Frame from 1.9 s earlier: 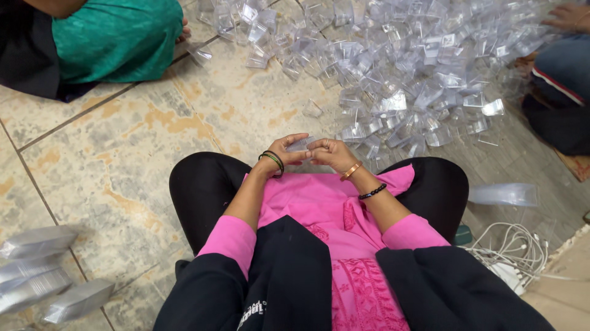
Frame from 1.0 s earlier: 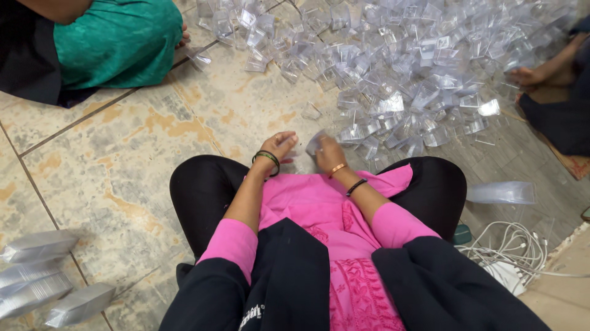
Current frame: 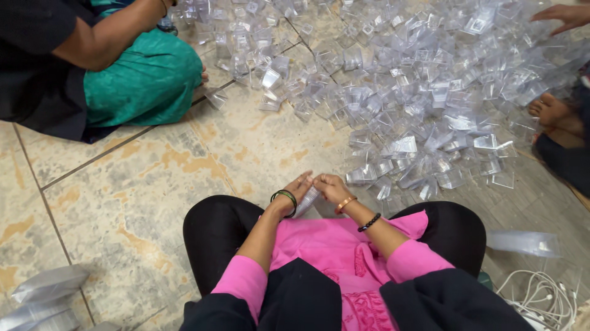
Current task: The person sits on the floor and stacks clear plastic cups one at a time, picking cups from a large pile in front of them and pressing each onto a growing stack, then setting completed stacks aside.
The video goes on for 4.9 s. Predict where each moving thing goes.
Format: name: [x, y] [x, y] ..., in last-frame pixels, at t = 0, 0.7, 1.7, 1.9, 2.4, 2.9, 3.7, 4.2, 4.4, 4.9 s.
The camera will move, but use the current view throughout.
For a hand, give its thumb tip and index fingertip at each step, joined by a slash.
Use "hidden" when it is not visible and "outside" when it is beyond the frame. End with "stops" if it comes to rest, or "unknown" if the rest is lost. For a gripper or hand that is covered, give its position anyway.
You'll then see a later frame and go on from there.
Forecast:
clear plastic cup: hidden hidden hidden hidden hidden hidden hidden hidden [363, 140] [344, 148]
left hand: [310, 178]/[312, 172] [291, 171]/[294, 172] [304, 172]/[305, 174] [305, 171]/[306, 173] [313, 173]/[318, 176] [317, 173]/[313, 177] [317, 172]/[315, 177] [315, 173]/[318, 170] [297, 162]/[297, 161] [301, 164]/[301, 166]
right hand: [312, 178]/[311, 182] [333, 93]/[337, 70] [322, 153]/[310, 144] [327, 162]/[316, 153] [325, 166]/[323, 158] [355, 157]/[352, 158] [328, 173]/[330, 168] [330, 166]/[327, 162] [353, 137]/[370, 132] [342, 144]/[351, 127]

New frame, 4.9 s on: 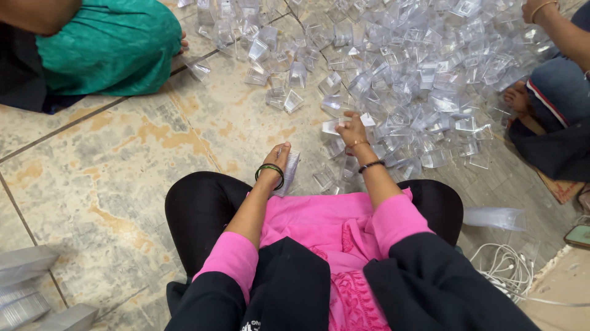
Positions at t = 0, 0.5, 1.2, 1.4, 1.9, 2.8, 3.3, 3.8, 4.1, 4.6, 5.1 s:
stack of clear plastic cups: [289, 172] [297, 178] [290, 165] [294, 166] [301, 171] [302, 182] [320, 189] [317, 196] [317, 195] [325, 197] [330, 206]
clear plastic cup: [332, 127] [305, 161] hidden hidden hidden hidden hidden hidden hidden hidden hidden
left hand: [288, 142]/[287, 145] [301, 153]/[298, 143] [279, 137]/[287, 132] [279, 135]/[291, 131] [297, 147]/[293, 131] [310, 162]/[303, 160] [332, 171]/[325, 163] [327, 166]/[330, 166] [325, 163]/[328, 163] [329, 160]/[337, 167] [340, 182]/[336, 164]
right hand: [330, 122]/[339, 106] [302, 152]/[299, 149] [290, 123]/[287, 128] [308, 128]/[303, 123] [318, 174]/[318, 155] [332, 157]/[329, 156] [361, 177]/[353, 175] [503, 208]/[504, 212] [506, 206]/[506, 215] [491, 204]/[489, 213] [346, 168]/[348, 163]

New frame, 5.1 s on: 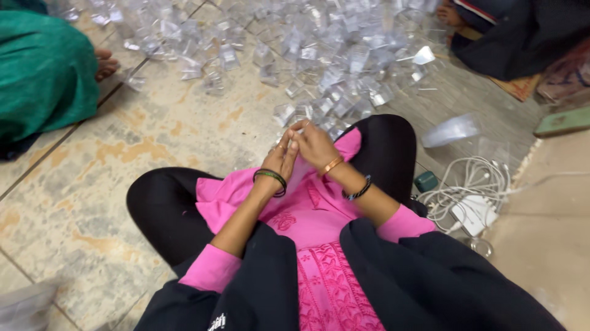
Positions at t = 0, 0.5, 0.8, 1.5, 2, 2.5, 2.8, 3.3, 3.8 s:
stack of clear plastic cups: [295, 170] [225, 174] [218, 173] [251, 166] [228, 139] [244, 134] [246, 134] [245, 129] [244, 137]
left hand: [294, 144]/[289, 130] [200, 153]/[211, 143] [191, 152]/[205, 143] [243, 140]/[252, 131] [195, 130]/[212, 111] [202, 128]/[220, 116] [210, 125]/[220, 114] [248, 151]/[216, 113] [225, 142]/[227, 117]
right hand: [296, 129]/[299, 125] [278, 111]/[283, 104] [287, 99]/[289, 96] [299, 95]/[300, 93] [259, 163]/[247, 156] [256, 166]/[269, 140] [259, 164]/[271, 136] [259, 161]/[271, 121] [253, 169]/[266, 125]

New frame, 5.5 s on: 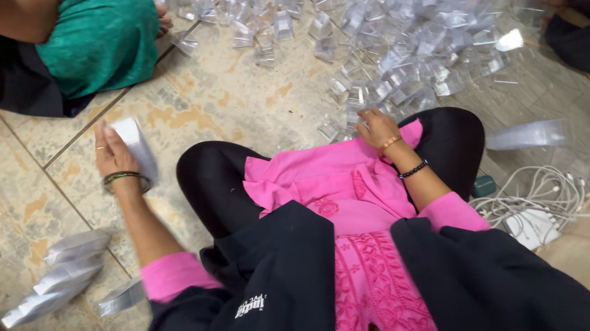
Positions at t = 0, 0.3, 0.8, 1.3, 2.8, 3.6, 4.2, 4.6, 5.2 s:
stack of clear plastic cups: [135, 152] [118, 258] [124, 260] stops
stack of clear plastic cups: hidden hidden hidden hidden [301, 135] [299, 120] [302, 119] [302, 120] [294, 123]
left hand: [146, 139]/[121, 128] [156, 234]/[147, 235] [223, 172]/[211, 180] [311, 113]/[310, 109] [309, 131]/[304, 113] [288, 100]/[298, 101] [290, 102]/[302, 102] [291, 100]/[303, 99] [283, 103]/[287, 109]
right hand: [355, 124]/[356, 113] [312, 142]/[308, 131] [318, 149]/[316, 137] [355, 129]/[357, 119] [316, 132]/[313, 125] [342, 59]/[349, 52] [303, 105]/[300, 109] [309, 112]/[302, 111] [310, 28]/[313, 5]

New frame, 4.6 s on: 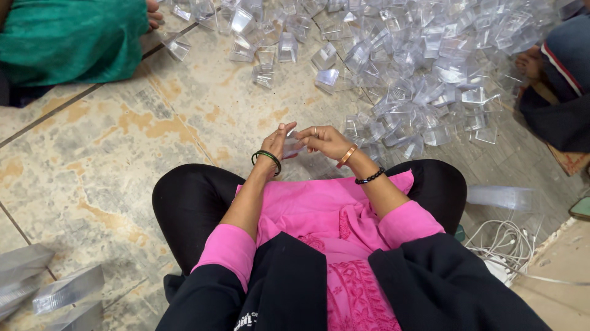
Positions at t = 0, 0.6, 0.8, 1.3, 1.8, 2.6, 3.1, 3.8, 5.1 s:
stack of clear plastic cups: [292, 146] [282, 145] [283, 148] [287, 150] [290, 154] [286, 147] [301, 170] [289, 153] [282, 149]
clear plastic cup: [327, 80] [325, 74] [318, 68] [303, 110] [305, 126] hidden hidden hidden hidden
left hand: [284, 125]/[295, 123] [274, 124]/[276, 129] [276, 127]/[278, 132] [285, 128]/[286, 132] [299, 132]/[297, 136] [298, 131]/[294, 131] [313, 151]/[311, 136] [295, 133]/[292, 129] [277, 125]/[278, 132]
right hand: [302, 140]/[293, 137] [314, 56]/[320, 34] [311, 69]/[313, 49] [300, 117]/[299, 102] [317, 122]/[308, 128] [319, 133]/[319, 127] [308, 159]/[305, 148] [327, 128]/[322, 123] [293, 41]/[292, 35]

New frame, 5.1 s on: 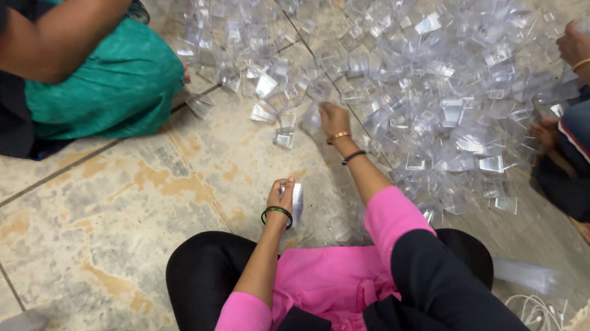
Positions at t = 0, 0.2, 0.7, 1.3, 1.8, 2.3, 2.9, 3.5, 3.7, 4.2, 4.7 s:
stack of clear plastic cups: [295, 203] [301, 207] [315, 216] [309, 213] [314, 213] [318, 214] [317, 206] [312, 198] [312, 200] [325, 218] [316, 206]
clear plastic cup: [312, 118] [328, 138] [319, 199] hidden hidden hidden hidden hidden hidden hidden hidden
clear plastic cup: [283, 139] [283, 139] [283, 139] [297, 145] hidden hidden hidden hidden hidden hidden hidden
clear plastic cup: [287, 120] [287, 120] [287, 120] [287, 120] [297, 130] hidden hidden hidden hidden hidden hidden
clear plastic cup: [264, 112] [264, 112] [264, 112] [264, 112] [264, 112] [258, 113] [318, 153] hidden hidden hidden hidden
left hand: [292, 179]/[291, 184] [298, 183]/[297, 186] [318, 197]/[314, 182] [309, 189]/[303, 187] [315, 192]/[308, 190] [321, 194]/[311, 190] [318, 185]/[313, 180] [303, 173]/[313, 169] [305, 175]/[313, 169] [330, 204]/[331, 183] [300, 185]/[312, 170]
right hand: [314, 104]/[313, 97] [333, 135]/[329, 131] [319, 193]/[315, 193] [298, 136]/[298, 133] [291, 131]/[296, 124] [265, 122]/[261, 107] [331, 150]/[329, 144] [328, 157]/[328, 148] [323, 162]/[322, 156] [347, 201]/[342, 199] [349, 199]/[346, 182]

